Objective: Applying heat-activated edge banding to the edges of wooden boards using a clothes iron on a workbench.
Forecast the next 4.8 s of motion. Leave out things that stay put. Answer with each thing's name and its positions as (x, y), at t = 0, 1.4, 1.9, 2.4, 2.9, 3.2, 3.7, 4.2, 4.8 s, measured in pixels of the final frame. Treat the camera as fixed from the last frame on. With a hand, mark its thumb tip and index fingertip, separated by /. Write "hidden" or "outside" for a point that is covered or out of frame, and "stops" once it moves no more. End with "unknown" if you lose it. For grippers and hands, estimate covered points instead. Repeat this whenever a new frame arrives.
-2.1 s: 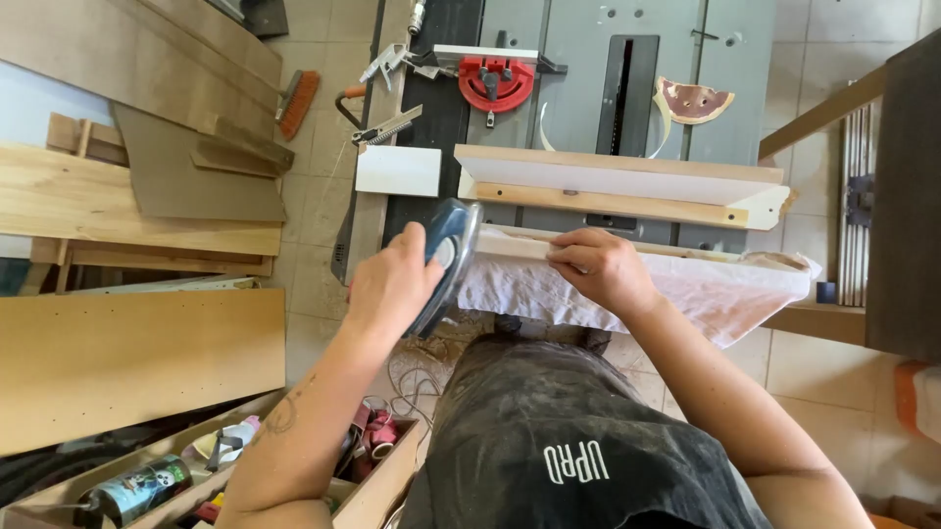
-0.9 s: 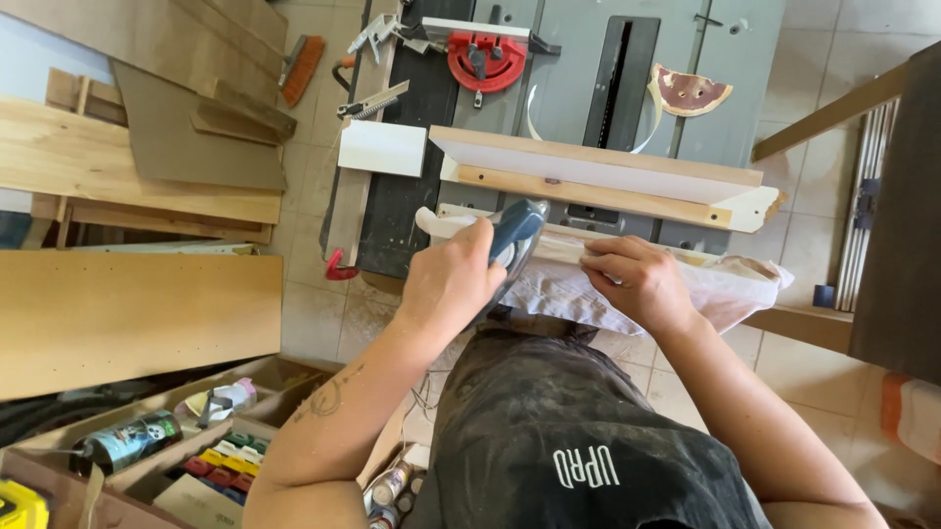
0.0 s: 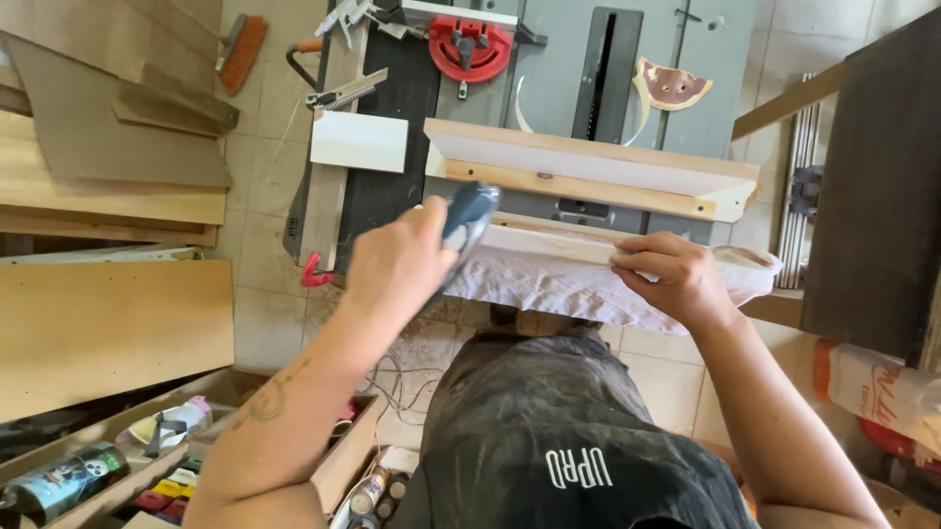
blue clothes iron: (451, 238) (653, 259) (712, 264) (619, 258) (493, 245) (455, 237) (545, 234) (690, 252) (748, 262)
left hand: (444, 248)/(438, 229) (646, 273)/(668, 259) (714, 271)/(729, 268) (645, 252)/(631, 237) (487, 243)/(472, 219) (432, 237)/(431, 210) (532, 248)/(552, 227) (690, 254)/(697, 262) (757, 261)/(758, 269)
right hand: (618, 264)/(616, 265) (769, 285)/(769, 287) (773, 291)/(808, 261) (730, 284)/(742, 271) (727, 285)/(739, 272) (728, 285)/(741, 271) (744, 287)/(766, 259) (734, 283)/(745, 264) (722, 291)/(731, 269)

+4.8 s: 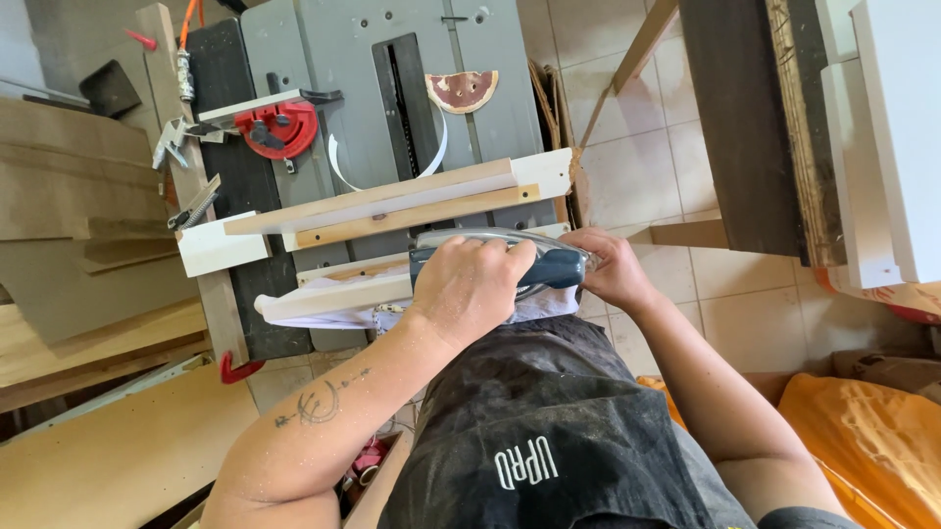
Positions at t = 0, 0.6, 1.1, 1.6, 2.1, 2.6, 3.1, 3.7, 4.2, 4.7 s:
blue clothes iron: (500, 264) (501, 265) (501, 264) (501, 264) (498, 265) (507, 266) (512, 271) (379, 298) (444, 274) (344, 301)
left hand: (505, 261)/(515, 266) (503, 265)/(516, 266) (502, 265)/(515, 267) (503, 266)/(515, 266) (499, 267)/(515, 267) (513, 265)/(528, 264) (525, 275)/(536, 273) (365, 303)/(356, 281) (455, 285)/(460, 268) (339, 302)/(324, 283)

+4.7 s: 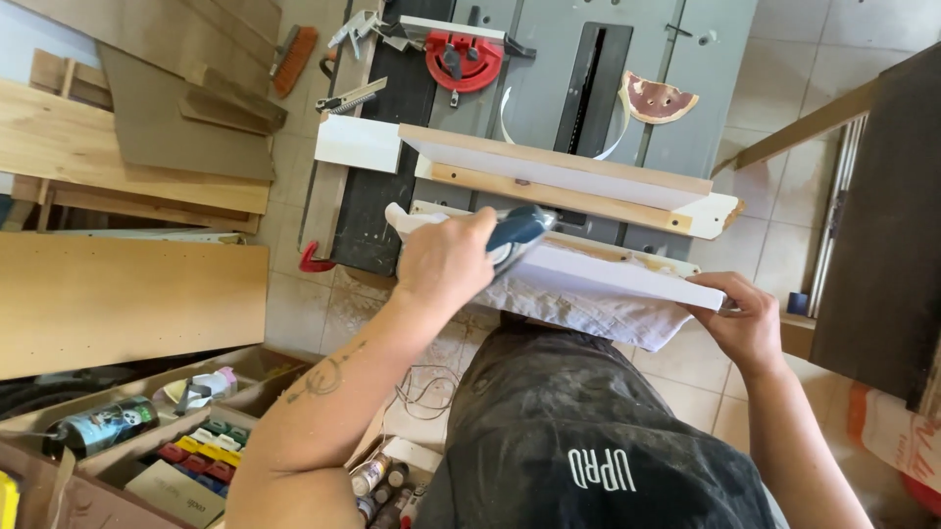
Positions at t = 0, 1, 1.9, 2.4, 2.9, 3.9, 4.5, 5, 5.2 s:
blue clothes iron: (497, 245) (511, 250) (471, 237) (451, 232) (444, 230) (439, 230) (416, 235) (404, 260) (397, 258)
left hand: (494, 244)/(486, 220) (511, 242)/(515, 260) (452, 229)/(458, 240) (433, 225)/(439, 231) (431, 224)/(428, 231) (418, 225)/(422, 230) (402, 233)/(404, 218) (388, 267)/(388, 215) (382, 263)/(375, 241)

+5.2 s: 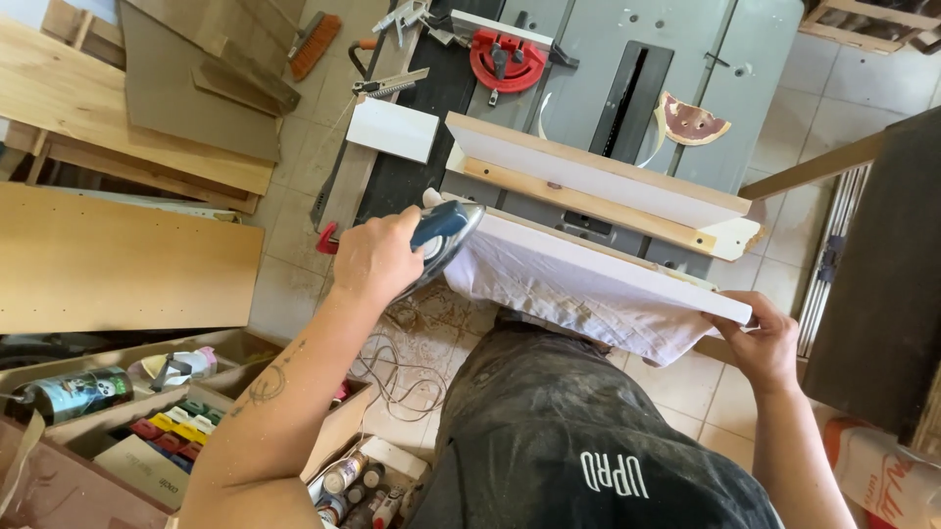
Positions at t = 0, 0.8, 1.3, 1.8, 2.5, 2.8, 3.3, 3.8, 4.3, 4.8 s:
blue clothes iron: (432, 244) (426, 241) (430, 234) (486, 242) (598, 269) (588, 266) (703, 290) (741, 301) (648, 274) (741, 299)
left hand: (418, 247)/(413, 224) (417, 229)/(399, 224) (420, 221)/(408, 212) (480, 239)/(473, 217) (590, 273)/(609, 264) (565, 260)/(577, 255) (699, 286)/(716, 290) (744, 299)/(761, 301) (633, 274)/(649, 266) (751, 303)/(763, 310)

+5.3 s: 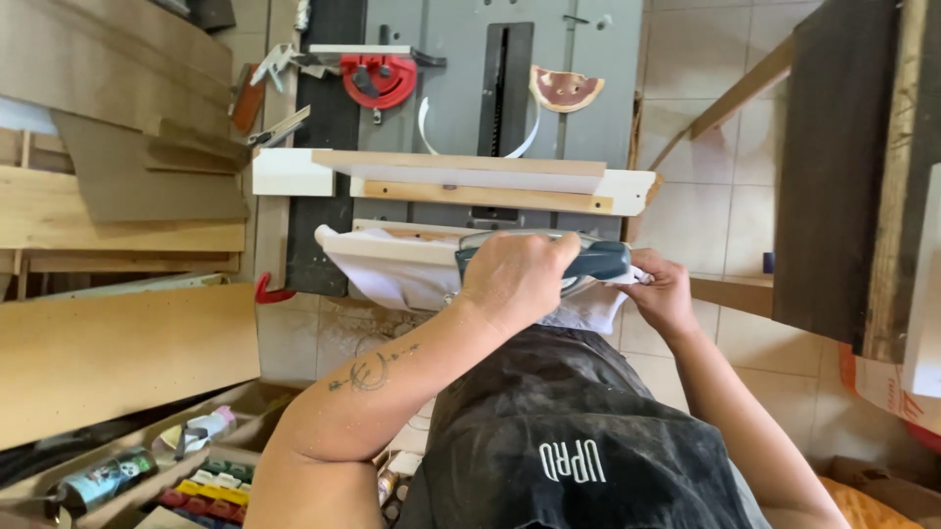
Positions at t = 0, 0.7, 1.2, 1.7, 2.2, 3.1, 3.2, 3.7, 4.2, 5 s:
blue clothes iron: (548, 260) (352, 246) (410, 247) (429, 245) (361, 243) (340, 237) (336, 240) (328, 249) (373, 257) (505, 253)
left hand: (548, 259)/(564, 262) (339, 249)/(329, 238) (404, 249)/(417, 241) (437, 239)/(444, 229) (348, 237)/(346, 242) (321, 235)/(320, 234) (321, 239)/(318, 241) (326, 249)/(329, 245) (366, 261)/(376, 261) (493, 252)/(510, 254)

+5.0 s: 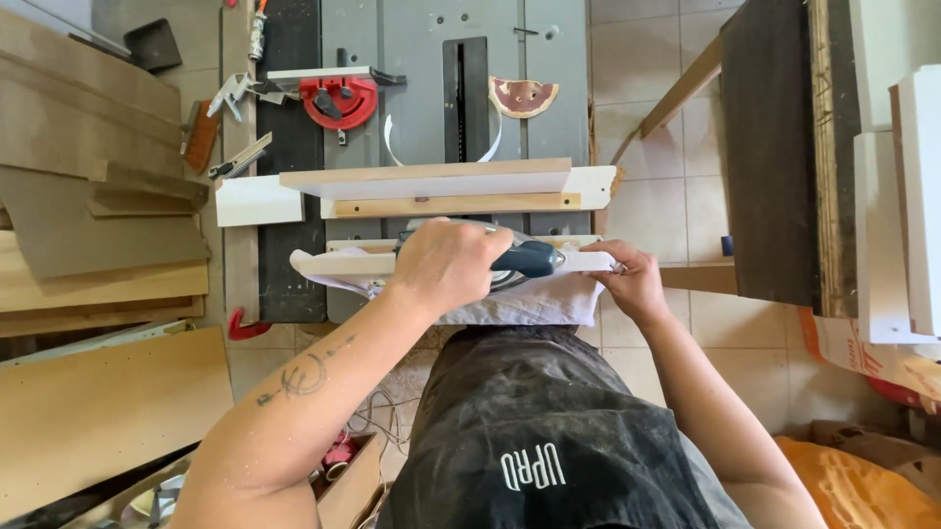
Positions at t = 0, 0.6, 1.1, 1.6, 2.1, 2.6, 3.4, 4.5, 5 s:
blue clothes iron: (487, 254) (569, 257) (565, 256) (535, 257) (501, 261) (590, 254) (385, 265) (323, 259) (475, 250)
left hand: (475, 255)/(492, 255) (573, 251)/(593, 253) (572, 248)/(587, 253) (540, 256)/(559, 254) (498, 263)/(516, 259) (602, 260)/(613, 254) (380, 272)/(377, 262) (308, 263)/(313, 251) (473, 256)/(486, 253)
right hand: (580, 273)/(585, 251) (585, 276)/(596, 264) (580, 271)/(591, 264) (575, 273)/(585, 255) (577, 274)/(584, 252) (583, 270)/(596, 259) (580, 273)/(588, 251) (585, 269)/(596, 241) (630, 260)/(609, 270)

